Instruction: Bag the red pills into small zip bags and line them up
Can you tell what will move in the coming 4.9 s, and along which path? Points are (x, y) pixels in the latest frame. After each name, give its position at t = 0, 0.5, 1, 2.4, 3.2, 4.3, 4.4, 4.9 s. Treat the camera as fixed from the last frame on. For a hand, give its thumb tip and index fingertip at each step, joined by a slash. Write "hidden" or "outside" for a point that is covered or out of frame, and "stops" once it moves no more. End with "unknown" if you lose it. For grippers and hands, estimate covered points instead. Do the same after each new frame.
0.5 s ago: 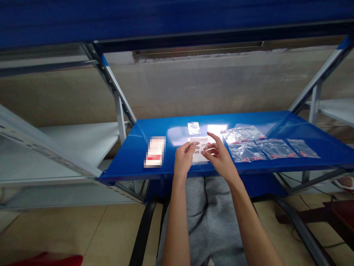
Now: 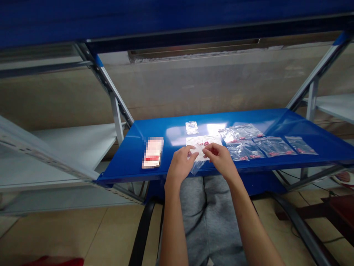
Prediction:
left hand: (197, 152)/(197, 150) (206, 154)/(198, 139) (207, 155)/(199, 140) (204, 156)/(196, 144) (203, 157)/(199, 145) stops
right hand: (202, 149)/(205, 153) (201, 147)/(204, 152) (206, 144)/(202, 152) (211, 144)/(208, 146) (209, 145)/(209, 146) (209, 146)/(206, 145) (209, 146)/(206, 145) (199, 149)/(197, 152)

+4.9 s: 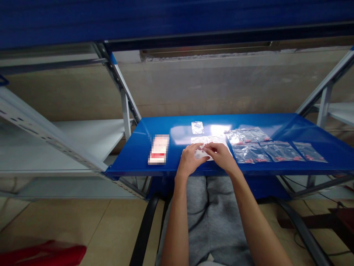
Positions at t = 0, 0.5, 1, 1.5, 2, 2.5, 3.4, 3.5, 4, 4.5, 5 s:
right hand: (205, 149)/(203, 152) (212, 144)/(210, 145) (212, 146)/(210, 146) (208, 148)/(205, 150) (213, 150)/(211, 150) (210, 144)/(207, 144) (207, 146)/(203, 147) (210, 144)/(206, 144) (208, 144)/(205, 145) (205, 146)/(201, 148) (212, 143)/(209, 144)

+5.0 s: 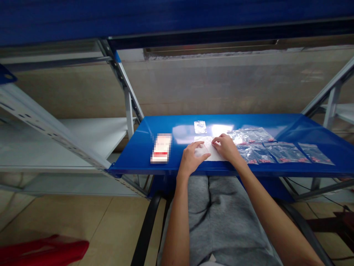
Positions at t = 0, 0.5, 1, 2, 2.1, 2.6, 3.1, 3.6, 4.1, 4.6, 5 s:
small clear zip bag: (201, 151) (201, 152) (199, 152) (201, 155) (202, 154) (205, 154) (206, 152) (208, 156) (209, 156) (210, 159) (206, 154)
left hand: (209, 154)/(205, 143) (209, 154)/(205, 143) (206, 153)/(205, 143) (200, 147)/(199, 145) (201, 146)/(199, 145) (203, 147)/(201, 143) (206, 146)/(201, 137) (210, 149)/(203, 144) (210, 148)/(205, 142) (213, 151)/(206, 144) (208, 147)/(200, 145)
right hand: (215, 143)/(212, 144) (207, 147)/(204, 149) (206, 150)/(206, 150) (205, 147)/(208, 144) (207, 148)/(209, 145) (212, 147)/(218, 146) (212, 147)/(214, 143) (211, 149)/(214, 147) (211, 149)/(212, 153) (210, 150)/(212, 157) (213, 149)/(212, 154)

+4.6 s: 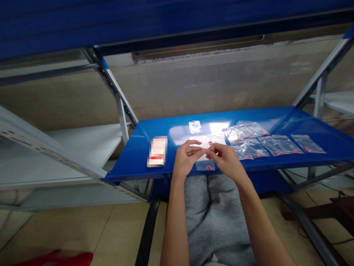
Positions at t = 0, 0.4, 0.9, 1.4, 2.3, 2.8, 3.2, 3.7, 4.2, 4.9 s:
small clear zip bag: (205, 159) (202, 155) (204, 154) (218, 146) (272, 120) (272, 126) (267, 128) stops
small clear zip bag: (195, 127) (195, 127) (195, 127) (195, 127) (195, 127) (195, 127) (195, 127) (195, 127) (195, 127) (200, 139)
left hand: (207, 151)/(200, 145) (202, 148)/(195, 146) (202, 145)/(198, 142) (213, 144)/(208, 139) (267, 117)/(266, 118) (268, 127)/(266, 123) (263, 127)/(266, 126) (198, 131)/(199, 128) (189, 129)/(191, 125) (204, 143)/(201, 125)
right hand: (205, 150)/(208, 157) (207, 149)/(207, 154) (208, 146)/(208, 151) (223, 145)/(223, 150) (280, 121)/(279, 123) (283, 122)/(279, 121) (299, 140)/(295, 137) (272, 128)/(268, 125) (197, 124)/(192, 120) (201, 134)/(204, 130)

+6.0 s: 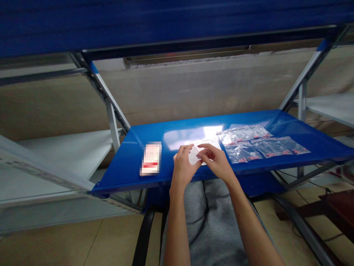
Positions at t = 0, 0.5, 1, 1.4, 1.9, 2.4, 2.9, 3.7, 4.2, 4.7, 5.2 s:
right hand: (200, 154)/(197, 148) (201, 152)/(202, 149) (206, 150)/(205, 147) (210, 148)/(206, 145) (206, 147)/(204, 146) (203, 152)/(200, 151) (209, 149)/(205, 148) (207, 147)/(202, 145) (203, 148)/(201, 148) (208, 147)/(207, 148) (205, 147)/(204, 149)

